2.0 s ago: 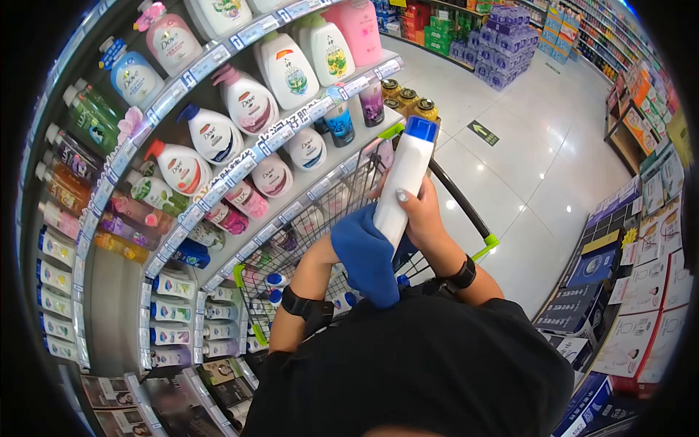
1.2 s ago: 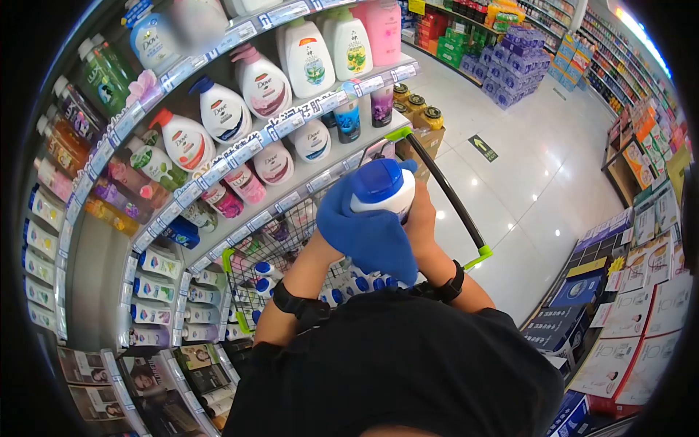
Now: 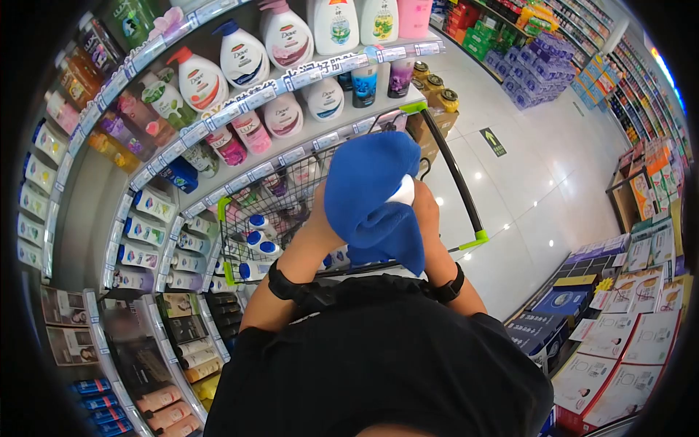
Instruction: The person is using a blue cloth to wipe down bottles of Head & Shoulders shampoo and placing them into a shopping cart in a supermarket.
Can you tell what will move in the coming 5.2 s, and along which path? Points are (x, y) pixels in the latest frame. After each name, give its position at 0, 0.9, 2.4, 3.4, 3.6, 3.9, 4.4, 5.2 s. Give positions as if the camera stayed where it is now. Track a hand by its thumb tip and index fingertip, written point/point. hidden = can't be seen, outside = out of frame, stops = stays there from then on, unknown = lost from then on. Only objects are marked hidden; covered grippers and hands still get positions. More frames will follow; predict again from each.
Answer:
blue cloth: (369, 197) (391, 227) (270, 242) (264, 207) (256, 203) (257, 207) (263, 212) (329, 243)
white bottle with blue cap: (401, 191) (403, 193) (292, 233) hidden hidden hidden (260, 210) (260, 210)
left hand: (389, 210)/(389, 178) (410, 213)/(399, 173) (276, 237)/(276, 238) (273, 204)/(268, 202) (262, 199)/(257, 199) (258, 204)/(258, 204) (257, 215)/(257, 214) (318, 240)/(322, 238)
right hand: (380, 210)/(401, 182) (395, 211)/(415, 188) (291, 238)/(288, 229) (276, 209)/(276, 204) (265, 212)/(264, 202) (258, 207)/(256, 200) (268, 212)/(268, 212) (325, 213)/(322, 205)

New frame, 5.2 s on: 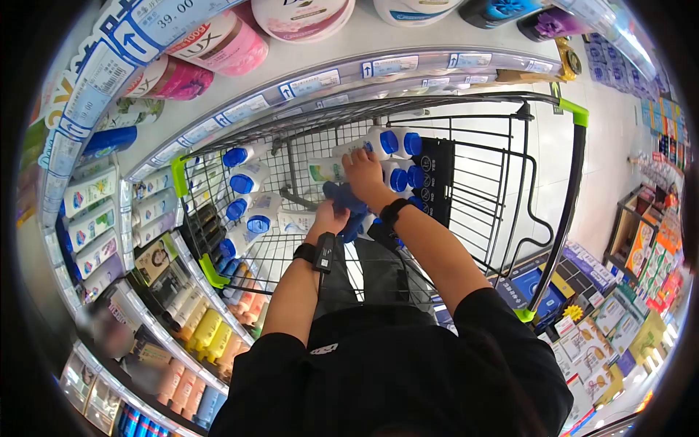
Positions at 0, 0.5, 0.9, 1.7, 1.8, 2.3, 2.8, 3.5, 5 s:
blue cloth: (346, 205) (337, 203) (301, 212) outside outside hidden outside (275, 428) (326, 399)
white bottle with blue cap: (349, 160) (361, 152) (339, 246) outside outside hidden hidden hidden (354, 392)
left hand: (331, 198)/(336, 195) (327, 199)/(318, 186) (302, 256)/(304, 231) outside outside unknown
right hand: (351, 172)/(348, 156) (354, 176)/(345, 161) (359, 236)/(339, 226) unknown

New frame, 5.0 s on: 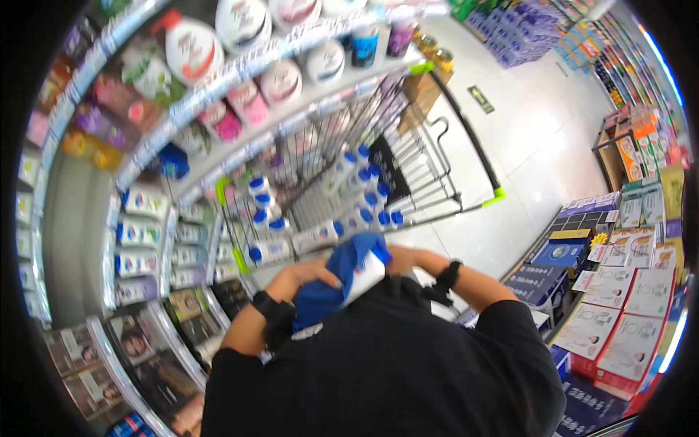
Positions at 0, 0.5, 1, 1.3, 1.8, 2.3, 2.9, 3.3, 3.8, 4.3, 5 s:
blue cloth: (336, 279) (349, 250) (370, 231) (372, 220) (340, 165) (320, 95) (354, 144) (325, 147) (327, 144) (319, 161) (339, 200)
white bottle with blue cap: (364, 275) (377, 260) (394, 241) (398, 229) (367, 168) (355, 70) (413, 67) (429, 144) (358, 173) (390, 171) (388, 136)
left hand: (339, 287)/(354, 267) (345, 267)/(361, 259) (366, 247)/(373, 245) (367, 233)/(373, 235) (342, 176)/(359, 159) (355, 100)/(346, 84) (361, 115)/(383, 120) (359, 147)/(374, 105) (349, 159)/(362, 155) (336, 139)/(349, 144) (352, 178)/(359, 171)
right hand: (375, 273)/(367, 264) (394, 287)/(386, 274) (399, 262)/(383, 248) (410, 253)/(402, 244) (417, 168)/(414, 155) (353, 167)/(341, 120) (387, 137)/(393, 97) (378, 171)/(390, 119) (369, 171)/(377, 121) (380, 173)/(381, 122) (385, 176)/(381, 123)

